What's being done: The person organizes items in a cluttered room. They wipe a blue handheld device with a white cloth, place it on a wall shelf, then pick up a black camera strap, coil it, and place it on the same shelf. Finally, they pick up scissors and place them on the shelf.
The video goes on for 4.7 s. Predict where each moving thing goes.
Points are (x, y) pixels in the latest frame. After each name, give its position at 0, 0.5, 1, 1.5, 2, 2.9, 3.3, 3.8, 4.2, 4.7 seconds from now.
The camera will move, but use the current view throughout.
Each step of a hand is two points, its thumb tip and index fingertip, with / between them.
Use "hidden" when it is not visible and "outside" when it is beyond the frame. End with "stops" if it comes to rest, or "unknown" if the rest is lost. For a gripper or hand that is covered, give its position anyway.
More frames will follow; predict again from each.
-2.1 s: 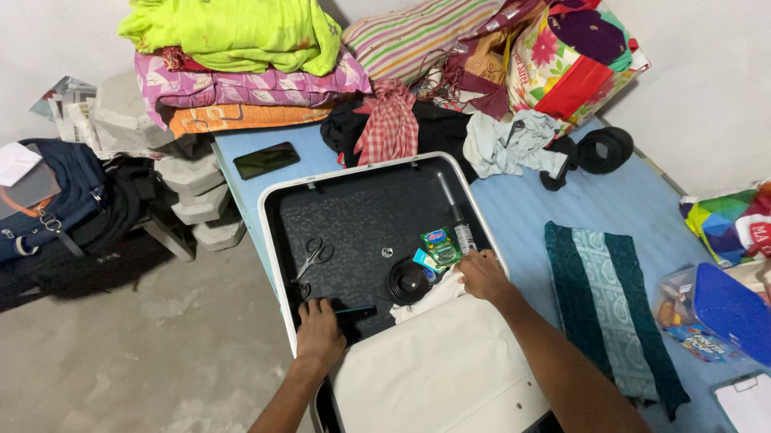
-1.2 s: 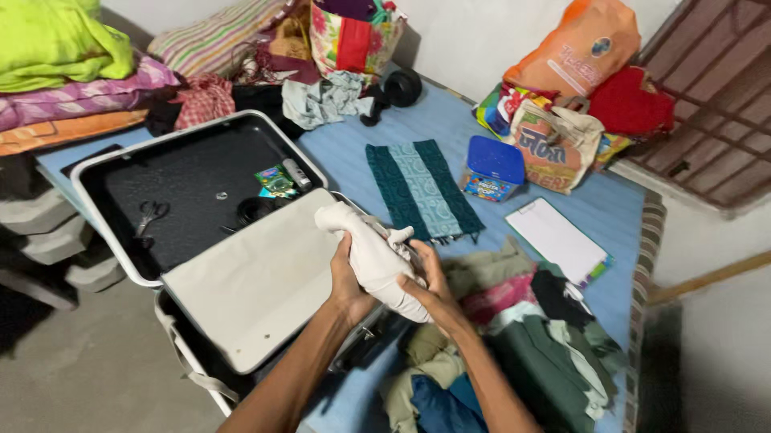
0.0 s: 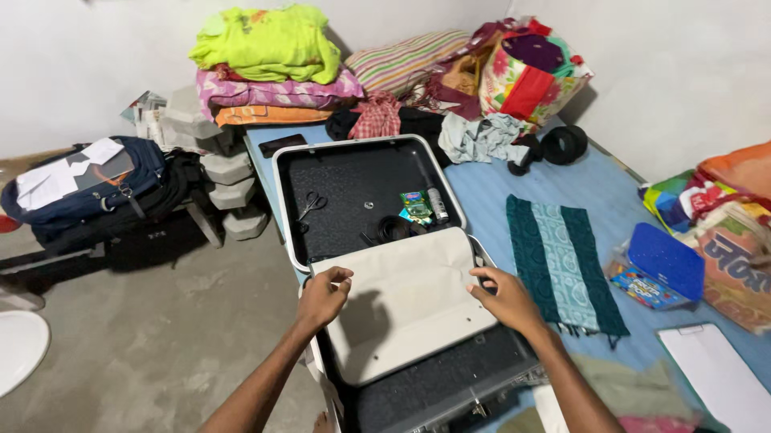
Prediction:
blue and black trimmer body: (345, 258) (345, 258) (346, 260) (348, 262) (343, 256) (430, 359) (443, 418) outside outside outside
small black trimmer head: hidden hidden (320, 273) (387, 235) (514, 336) (505, 408) outside outside outside outside
left hand: (347, 282)/(348, 274) (298, 229)/(296, 212) (301, 226)/(302, 213) (337, 271)/(332, 262) (333, 263)/(332, 260) (433, 360)/(431, 352) (438, 415)/(443, 415) outside outside outside
right hand: (470, 287)/(473, 272) (349, 228)/(349, 220) (314, 242)/(310, 226) (393, 234)/(386, 228) (513, 323)/(508, 319) (512, 409)/(489, 400) outside/(503, 432) outside outside outside

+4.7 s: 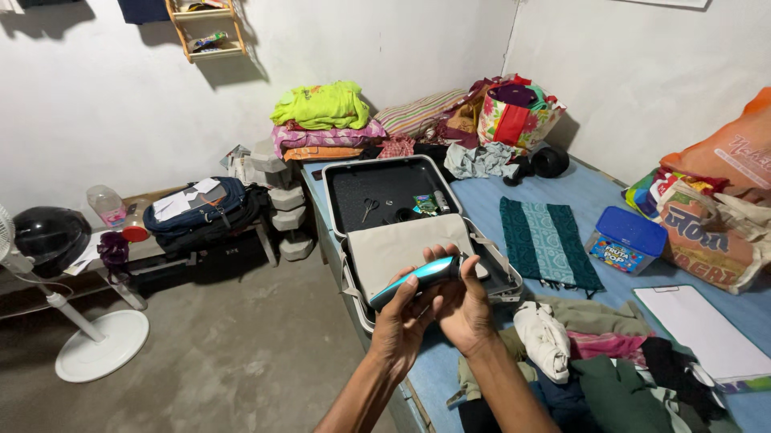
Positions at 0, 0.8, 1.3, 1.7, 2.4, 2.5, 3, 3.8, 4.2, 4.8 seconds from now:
blue and black trimmer body: (413, 280) (397, 249) (384, 256) (385, 259) (379, 260) (380, 260) (379, 263) (382, 266) (389, 292) (381, 270)
small black trimmer head: (459, 266) (447, 260) (449, 256) (435, 249) (423, 246) (425, 246) (423, 249) (428, 248) (411, 257) (393, 258)
left hand: (412, 280)/(414, 269) (396, 250)/(389, 238) (379, 256)/(378, 253) (383, 259)/(376, 253) (381, 258)/(373, 254) (381, 259)/(373, 254) (379, 261)/(371, 256) (384, 268)/(374, 259) (394, 270)/(401, 277) (395, 279)/(378, 254)
right hand: (477, 261)/(449, 248) (462, 249)/(438, 261) (463, 242)/(432, 245) (450, 235)/(432, 233) (432, 240)/(422, 239) (432, 243)/(423, 238) (437, 243)/(419, 232) (445, 239)/(412, 241) (425, 242)/(396, 260) (398, 275)/(393, 249)

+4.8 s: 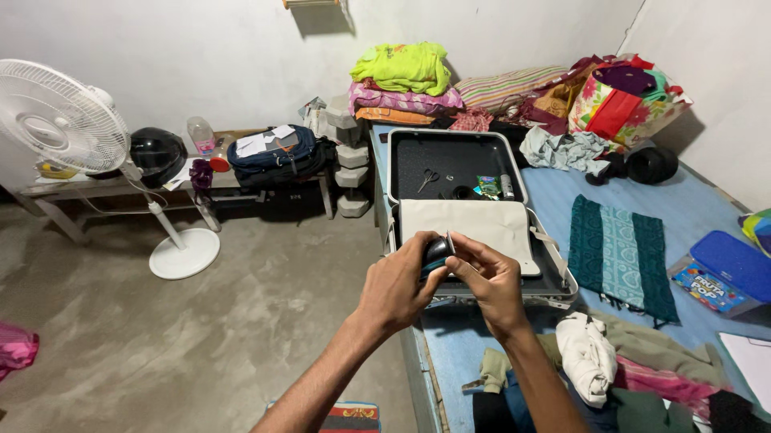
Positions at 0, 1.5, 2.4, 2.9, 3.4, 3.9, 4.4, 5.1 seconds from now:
left hand: (447, 267)/(434, 237) (445, 270)/(434, 238) (444, 265)/(436, 229) (440, 270)/(423, 243) (432, 268)/(416, 251) (442, 265)/(422, 240) (441, 264)/(422, 245) (442, 264)/(414, 250)
right hand: (451, 263)/(451, 235) (452, 258)/(449, 232) (449, 253)/(444, 233) (446, 247)/(439, 238) (437, 252)/(438, 234) stops

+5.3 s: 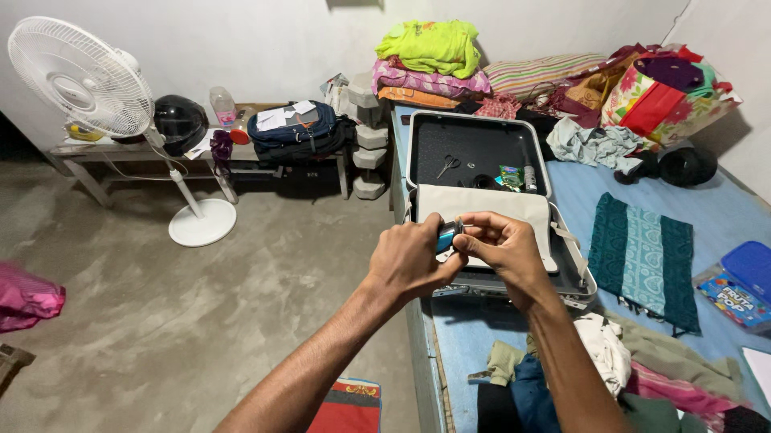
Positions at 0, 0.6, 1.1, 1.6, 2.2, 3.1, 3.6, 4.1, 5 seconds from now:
blue and black trimmer body: (445, 238) (437, 237) (437, 237) (441, 238) (437, 238) (438, 255) (436, 250) (440, 241) (384, 213)
small black trimmer head: (460, 229) (454, 228) (458, 225) (460, 229) (456, 232) (455, 253) (454, 249) (452, 232) (414, 201)
left hand: (461, 251)/(431, 241) (456, 251)/(426, 237) (461, 247)/(434, 233) (458, 249)/(431, 237) (451, 249)/(431, 234) (440, 277)/(430, 262) (461, 276)/(449, 267) (453, 252)/(441, 249) (403, 216)/(392, 192)
right hand: (457, 241)/(457, 222) (449, 246)/(453, 222) (453, 245)/(458, 218) (453, 249)/(457, 222) (450, 250)/(456, 223) (468, 252)/(450, 234) (464, 246)/(454, 231) (454, 247)/(449, 216) (427, 204)/(419, 185)

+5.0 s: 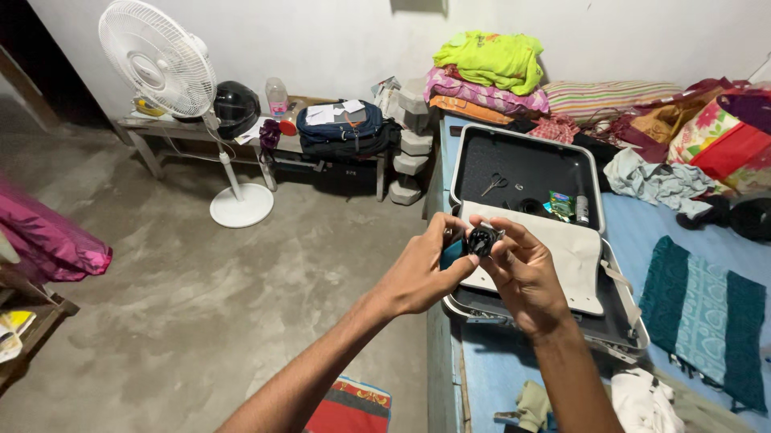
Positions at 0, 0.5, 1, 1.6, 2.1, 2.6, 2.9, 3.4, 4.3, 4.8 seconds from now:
blue and black trimmer body: (452, 250) (363, 175) (326, 167) (329, 155) (372, 139) (403, 123) (410, 130) (403, 133) (418, 121) (418, 122)
small black trimmer head: (483, 239) (402, 171) (386, 155) (377, 138) (401, 117) (433, 106) (437, 110) (431, 112) stops
left hand: (475, 258)/(462, 227) (373, 174)/(379, 162) (322, 158)/(333, 136) (327, 136)/(337, 134) (370, 119)/(378, 116) (401, 107)/(413, 108) (409, 117)/(416, 115) (402, 116)/(413, 119) (418, 115)/(426, 119) (422, 114)/(429, 123)
right hand: (498, 246)/(490, 222) (406, 180)/(411, 157) (392, 156)/(396, 143) (380, 140)/(383, 126) (406, 116)/(407, 107) (437, 108)/(438, 98) (441, 113)/(441, 103) (435, 116)/(434, 104) (430, 122)/(430, 109) (440, 116)/(441, 114)

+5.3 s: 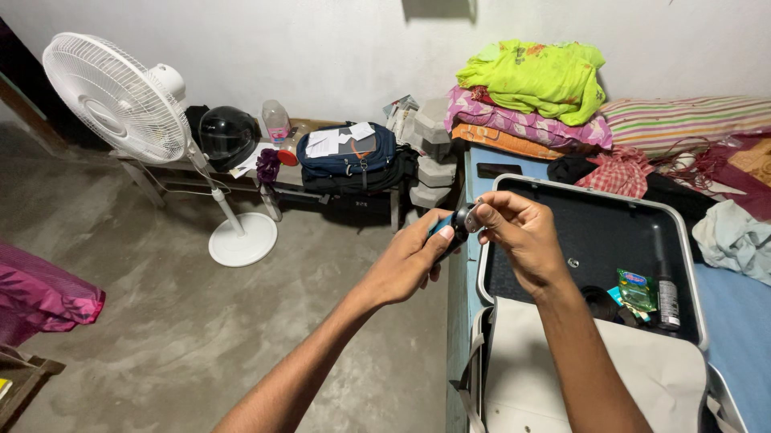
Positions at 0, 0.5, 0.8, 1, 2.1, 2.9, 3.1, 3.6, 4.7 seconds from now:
blue and black trimmer body: (443, 233) (449, 232) (456, 232) (459, 233) (460, 231) (449, 240) (440, 229) (417, 212) (415, 217)
small black trimmer head: (470, 218) (476, 224) (490, 226) (494, 227) (490, 226) (479, 231) (466, 220) (447, 206) (441, 211)
left hand: (451, 229)/(461, 229) (458, 239)/(463, 221) (467, 245)/(472, 210) (470, 248)/(475, 210) (485, 249)/(473, 213) (471, 252)/(461, 218) (458, 242)/(446, 205) (434, 233)/(424, 193) (426, 227)/(425, 192)
right hand: (480, 210)/(474, 209) (488, 213)/(478, 215) (504, 213)/(497, 212) (506, 215)/(499, 213) (502, 218)/(497, 209) (482, 226)/(483, 219) (474, 221)/(468, 203) (443, 222)/(449, 190) (437, 228)/(442, 197)

